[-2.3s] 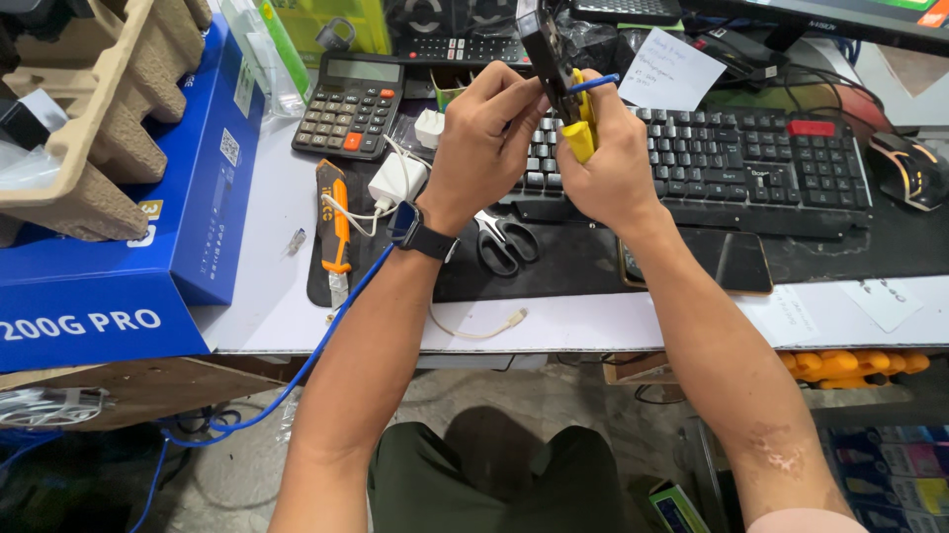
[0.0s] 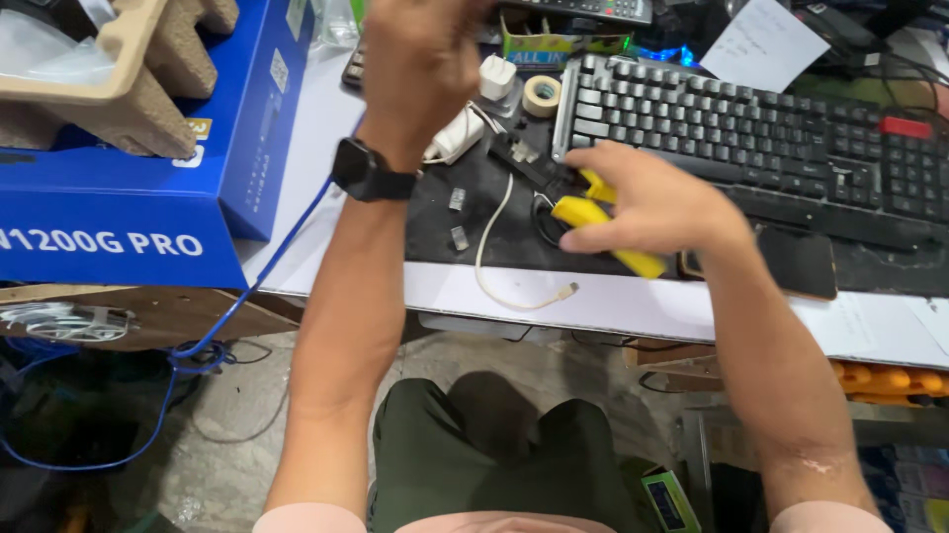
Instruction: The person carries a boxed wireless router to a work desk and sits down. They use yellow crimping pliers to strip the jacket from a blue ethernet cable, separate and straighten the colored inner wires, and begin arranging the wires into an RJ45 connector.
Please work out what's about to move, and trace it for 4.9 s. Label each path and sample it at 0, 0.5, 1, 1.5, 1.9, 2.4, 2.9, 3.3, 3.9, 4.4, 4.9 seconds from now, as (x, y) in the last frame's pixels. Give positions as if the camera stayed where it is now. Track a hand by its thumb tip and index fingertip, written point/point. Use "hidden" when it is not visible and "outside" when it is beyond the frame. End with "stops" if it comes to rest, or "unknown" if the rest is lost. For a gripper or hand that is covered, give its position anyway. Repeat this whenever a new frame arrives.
yellow-handled crimping pliers: (571, 195) (532, 196) stops
left hand: (474, 23)/(495, 4) (518, 41)/(519, 30) (532, 67)/(543, 57) (545, 88)/(563, 77) (545, 63)/(542, 62) (556, 69)/(560, 67) (551, 132)/(532, 104) (578, 138)/(554, 118) (569, 75)/(522, 84) (530, 49)/(481, 71) (492, 20)/outside
right hand: (573, 242)/(574, 159) (530, 181)/(552, 132) (594, 28)/(581, 40) (589, 52)/(571, 76) (571, 61)/(576, 53) (586, 55)/(576, 72) (549, 86)/(562, 91) (537, 89)/(544, 117) (594, 28)/(579, 85) (554, 55)/(582, 105) (467, 187)/(464, 169)

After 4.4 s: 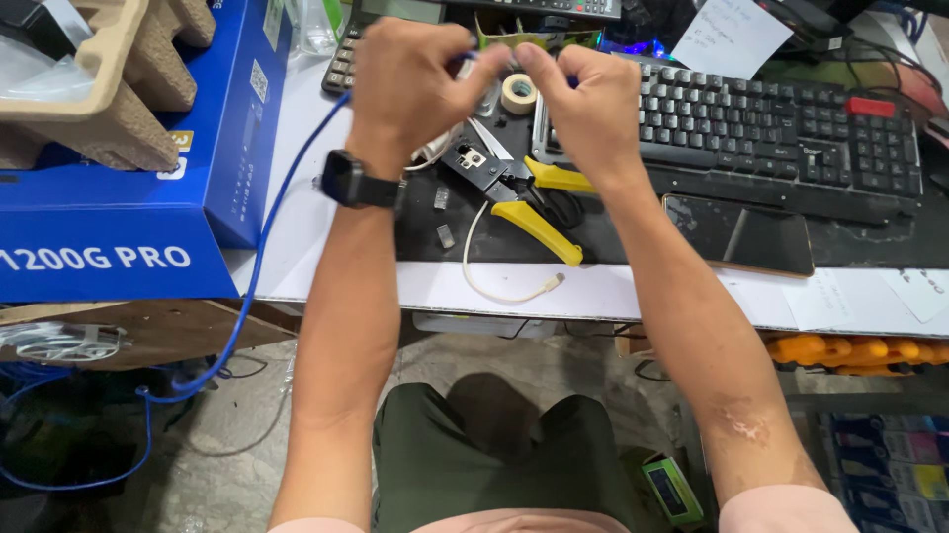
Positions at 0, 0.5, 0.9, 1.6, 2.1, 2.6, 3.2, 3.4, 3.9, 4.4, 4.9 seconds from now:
left hand: (502, 45)/(456, 69) (463, 19)/outside (468, 44)/(513, 0) (489, 40)/outside (504, 55)/(487, 43) (495, 45)/(534, 12) (500, 53)/(540, 22) (497, 58)/(544, 30) (504, 47)/(539, 39) (504, 91)/(520, 88) (520, 74)/(509, 58)
right hand: (526, 51)/(557, 99) (451, 184)/(446, 166) (466, 167)/(460, 151) (546, 46)/(546, 14) (518, 77)/(530, 75) (535, 62)/(538, 4) (532, 51)/(524, 23) (547, 50)/(549, 24) (548, 47)/(540, 38) (552, 57)/(549, 65) (557, 49)/(550, 53)

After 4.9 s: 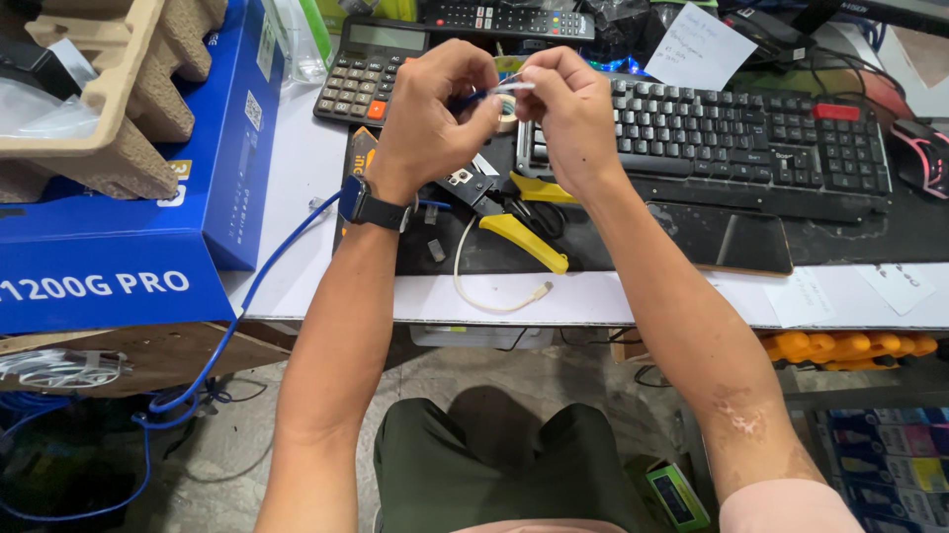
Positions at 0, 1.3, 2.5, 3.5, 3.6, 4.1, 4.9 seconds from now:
yellow-handled crimping pliers: (497, 203) (497, 203) (508, 159) (490, 87) (478, 89) (467, 88) (469, 83)
left hand: (496, 93)/(485, 79) (495, 82)/(454, 83) (455, 39)/outside (493, 96)/(487, 81) (489, 100)/(483, 76) (458, 77)/(484, 63) (464, 79)/(477, 53)
right hand: (532, 69)/(525, 73) (488, 119)/(497, 120) (523, 192)/(534, 124) (501, 151)/(531, 36) (496, 155)/(529, 48) (486, 156)/(511, 52) (485, 151)/(510, 57)

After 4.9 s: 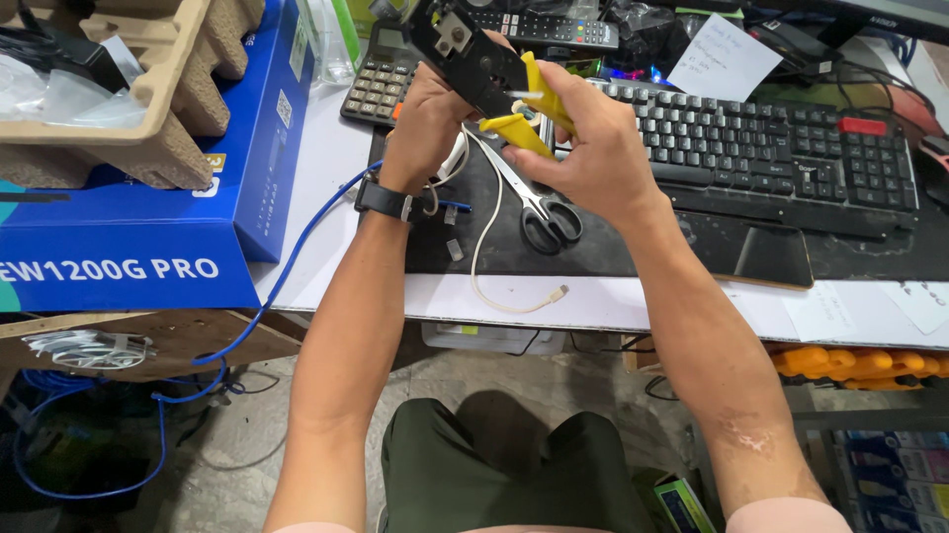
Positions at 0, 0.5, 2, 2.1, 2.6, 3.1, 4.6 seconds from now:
yellow-handled crimping pliers: (497, 86) (503, 79) (509, 104) (503, 125) (477, 164) (481, 180) (481, 180)
left hand: (491, 83)/(505, 58) (489, 80)/(503, 76) (404, 10)/(387, 18) (397, 7)/(379, 29) (418, 23)/(451, 32) (484, 59)/(492, 69) (509, 80)/(505, 99)
right hand: (509, 153)/(538, 62) (508, 145)/(544, 65) (507, 162)/(520, 105) (507, 174)/(513, 121) (481, 208)/(490, 149) (494, 172)/(497, 144) (541, 113)/(527, 118)

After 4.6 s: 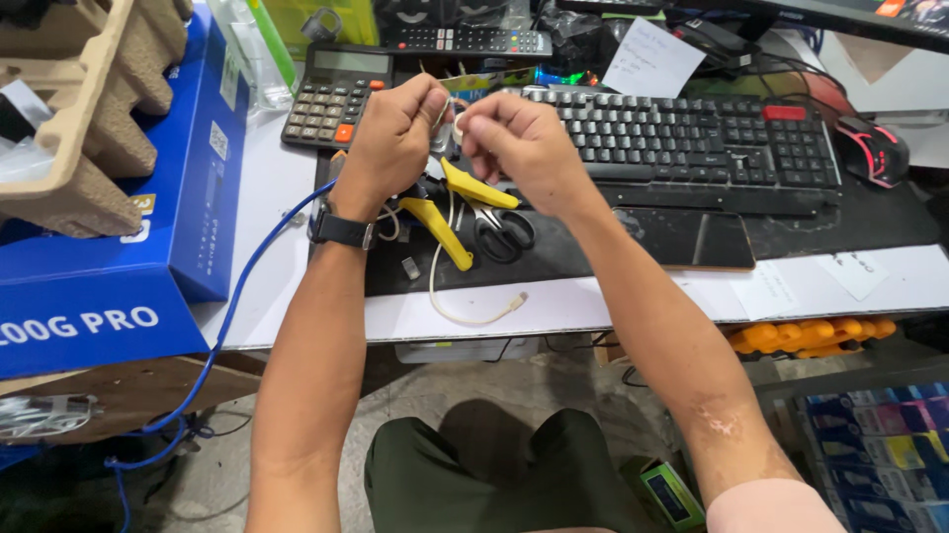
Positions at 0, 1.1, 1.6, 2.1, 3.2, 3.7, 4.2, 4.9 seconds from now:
left hand: (444, 93)/(443, 112) (456, 112)/(451, 117) (439, 84)/(440, 95) (447, 94)/(450, 103) (456, 108)/(457, 105) (455, 106)/(455, 109) (453, 97)/(456, 103) (452, 90)/(448, 94)
right hand: (479, 123)/(467, 128) (484, 107)/(505, 119) (475, 110)/(470, 102) (470, 128)/(469, 114) (499, 95)/(501, 74) (480, 111)/(484, 112) (492, 103)/(487, 96) (473, 123)/(489, 127)

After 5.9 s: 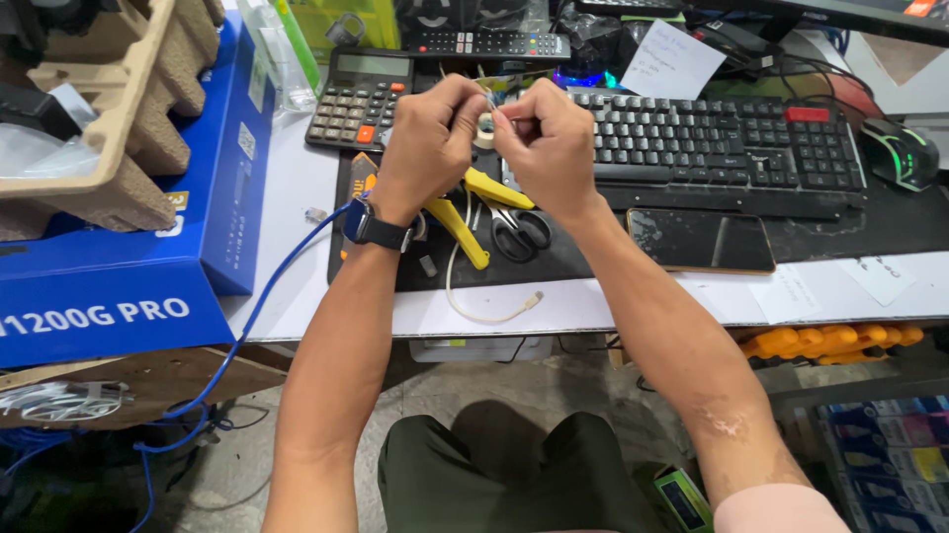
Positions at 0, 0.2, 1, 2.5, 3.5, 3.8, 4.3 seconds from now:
blue ethernet cable: (242, 336) (242, 338) (244, 341) (324, 285) (266, 399) (265, 400) (255, 422)
left hand: (480, 98)/(479, 102) (475, 91)/(473, 92) (487, 115)/(499, 85) (462, 90)/(459, 105) (492, 132)/(497, 114) (472, 103)/(467, 105) (477, 147)/(486, 148)
right hand: (496, 115)/(511, 120) (494, 122)/(511, 126) (490, 110)/(481, 118) (495, 126)/(476, 112) (493, 126)/(486, 98) (496, 121)/(485, 102) (494, 138)/(476, 115)

